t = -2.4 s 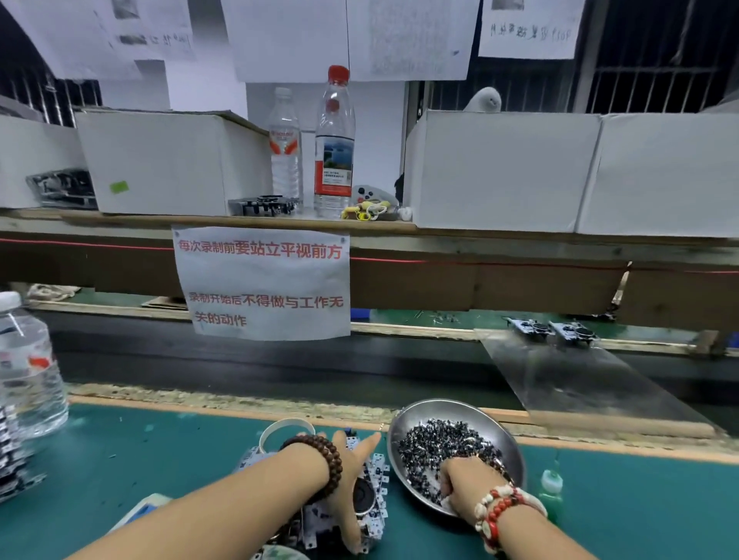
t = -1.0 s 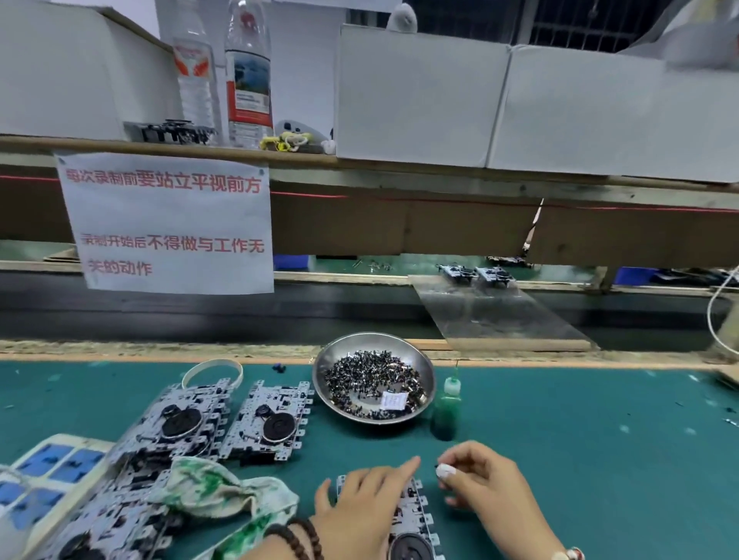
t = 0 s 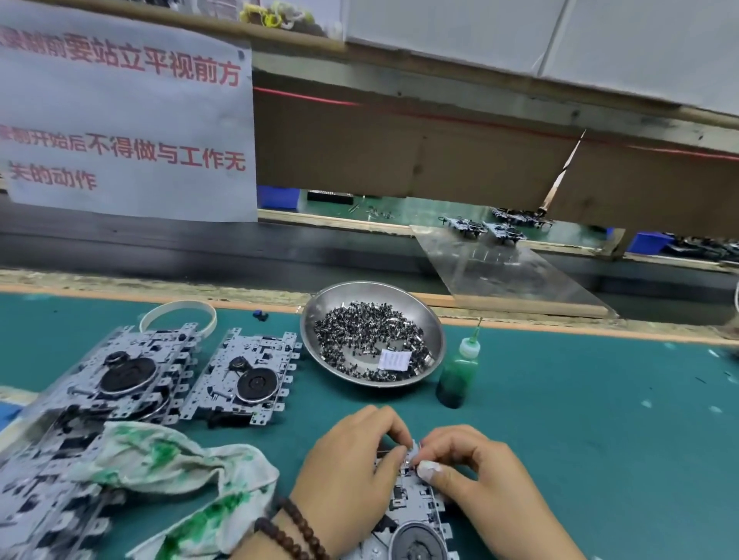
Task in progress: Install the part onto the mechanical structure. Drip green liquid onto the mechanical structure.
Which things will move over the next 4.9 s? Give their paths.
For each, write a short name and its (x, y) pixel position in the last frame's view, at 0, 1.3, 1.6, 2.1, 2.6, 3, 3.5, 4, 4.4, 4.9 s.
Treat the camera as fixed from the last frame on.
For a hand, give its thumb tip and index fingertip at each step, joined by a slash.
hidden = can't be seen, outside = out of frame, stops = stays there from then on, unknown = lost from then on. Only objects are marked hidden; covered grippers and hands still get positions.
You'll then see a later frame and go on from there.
grey metal cassette mechanism with black flywheel: (406, 517) (402, 530) (406, 541) (405, 549) (413, 535) (403, 527) stops
white cloth with green stains: (185, 479) (185, 479) (185, 479) (185, 479) (185, 479) (127, 458) (178, 512) (394, 407) (389, 418) (392, 425)
green liquid dropper bottle: (457, 376) (457, 376) (457, 376) (457, 376) (461, 372) (487, 382) (503, 403) (512, 400) (490, 401) (487, 395)
left hand: (409, 433)/(411, 440) (409, 459)/(410, 466) (413, 458)/(427, 463) (413, 470)/(421, 472) (419, 451)/(432, 437) (271, 426)/(293, 385) (271, 503)/(254, 502) (389, 374)/(385, 385) (389, 401)/(407, 381) (399, 408)/(411, 390)
right hand: (411, 473)/(411, 481) (412, 470)/(412, 464) (414, 472)/(412, 457) (419, 458)/(414, 447) (438, 372)/(456, 344) (470, 368)/(462, 364) (485, 382)/(478, 380) (492, 397)/(479, 390) (476, 406)/(465, 401) (480, 402)/(463, 385)

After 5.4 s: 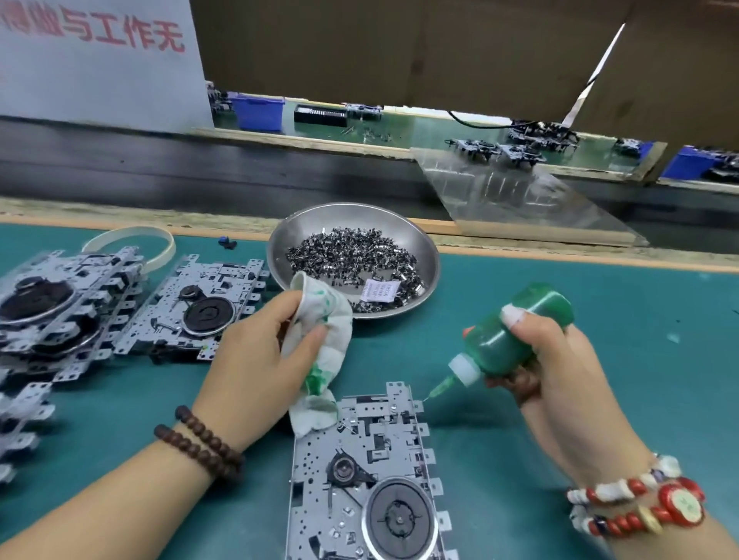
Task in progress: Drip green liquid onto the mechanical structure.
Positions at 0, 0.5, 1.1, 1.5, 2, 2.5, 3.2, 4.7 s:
white cloth with green stains: (320, 344) (321, 346) (332, 314) (350, 351) (350, 360) (345, 359) (346, 359) (332, 351)
green liquid dropper bottle: (514, 333) (502, 342) (504, 328) (477, 326) (466, 324) (469, 322) (481, 320) (489, 354)
left hand: (325, 324)/(312, 334) (331, 327)/(314, 309) (335, 326)/(324, 325) (357, 323)/(350, 347) (351, 337)/(367, 335) (352, 345)/(364, 335) (347, 338)/(369, 328) (333, 317)/(343, 328)
right hand: (495, 322)/(494, 335) (486, 338)/(485, 337) (511, 305)/(480, 310) (485, 308)/(446, 312) (473, 309)/(451, 306) (479, 317)/(449, 309) (486, 318)/(456, 311) (484, 354)/(485, 359)

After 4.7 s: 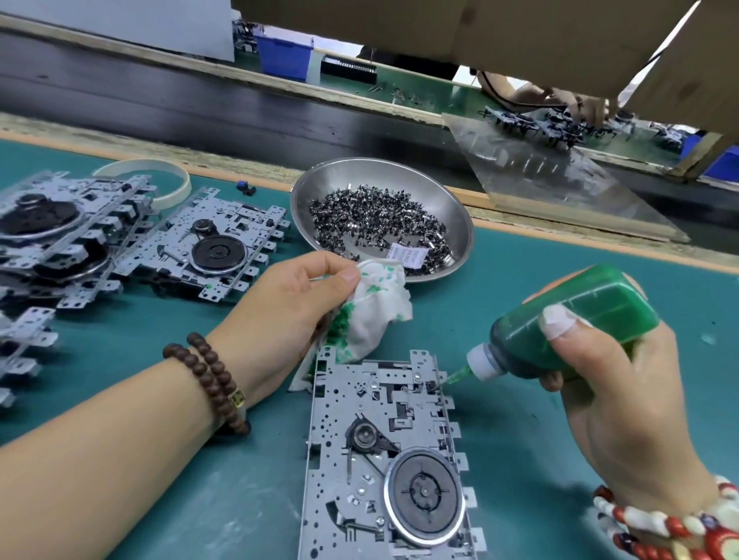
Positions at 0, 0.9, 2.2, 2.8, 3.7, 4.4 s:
white cloth with green stains: (367, 307) (373, 307) (374, 306) (344, 288) (347, 267) (342, 262)
green liquid dropper bottle: (566, 324) (572, 333) (578, 329) (526, 347) (522, 333) (504, 328)
left hand: (361, 275)/(371, 288) (364, 277)/(374, 284) (364, 277)/(374, 286) (331, 256)/(344, 253) (344, 262)/(343, 201) (346, 289)/(342, 204)
right hand: (549, 326)/(548, 332) (543, 338)/(553, 340) (546, 327)/(557, 336) (493, 370)/(482, 342) (515, 340)/(482, 329) (496, 317)/(465, 322)

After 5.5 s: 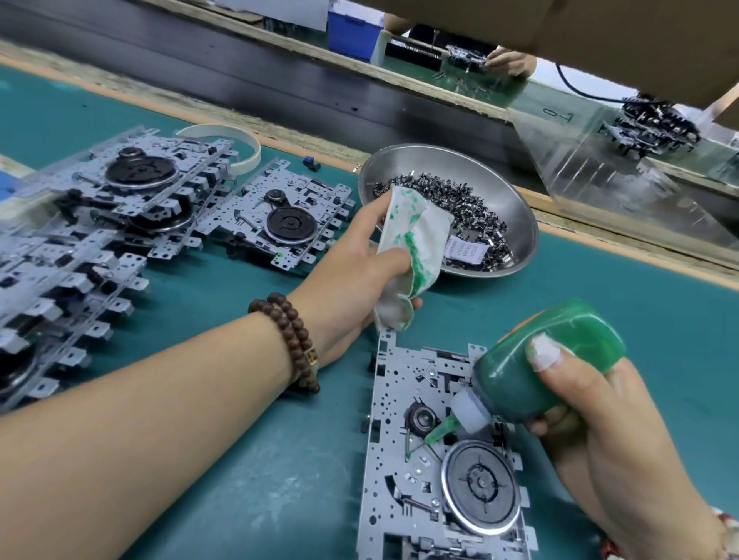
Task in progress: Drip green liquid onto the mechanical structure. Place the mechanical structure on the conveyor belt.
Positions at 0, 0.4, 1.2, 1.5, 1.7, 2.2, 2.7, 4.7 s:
grey metal cassette mechanism with black flywheel: (445, 456) (445, 456) (445, 457) (436, 441) (480, 399) (724, 197) (621, 180) (607, 150)
grey metal cassette mechanism with black flywheel: (278, 217) (278, 217) (278, 217) (278, 217) (278, 217) hidden hidden (306, 200)
white cloth with green stains: (412, 248) (417, 243) (458, 259) (458, 259) (458, 259) hidden hidden (377, 224)
green liquid dropper bottle: (543, 364) (575, 349) (607, 339) (590, 343) (595, 314) stops
left hand: (408, 263)/(415, 188) (407, 264)/(418, 197) (417, 430)/(396, 337) (391, 460)/(385, 359) (433, 427)/(405, 286) (639, 192)/(626, 136) (610, 163)/(578, 135) (284, 249)/(366, 115)
right hand: (573, 366)/(528, 364) (576, 363)/(538, 331) (570, 334)/(555, 296) (536, 345)/(570, 306) (593, 325)/(640, 255) outside (647, 206)/(639, 207) (331, 291)/(323, 256)

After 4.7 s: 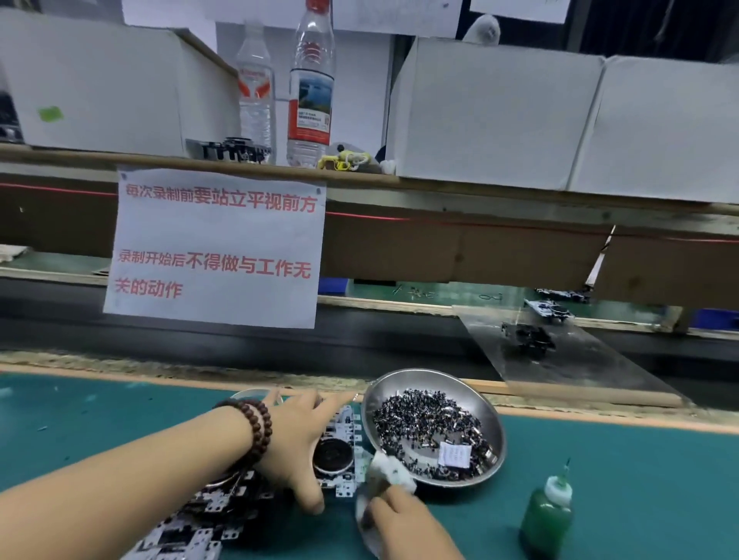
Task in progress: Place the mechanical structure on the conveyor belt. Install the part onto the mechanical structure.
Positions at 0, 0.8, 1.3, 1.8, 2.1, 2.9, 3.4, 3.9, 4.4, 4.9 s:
grey metal cassette mechanism with black flywheel: (329, 453) hidden hidden outside outside outside outside stops
white cloth with green stains: (387, 476) (311, 484) stops
small black and metal part: hidden hidden hidden hidden (445, 437) (448, 510) (436, 526) (435, 525) (438, 528) (444, 525)

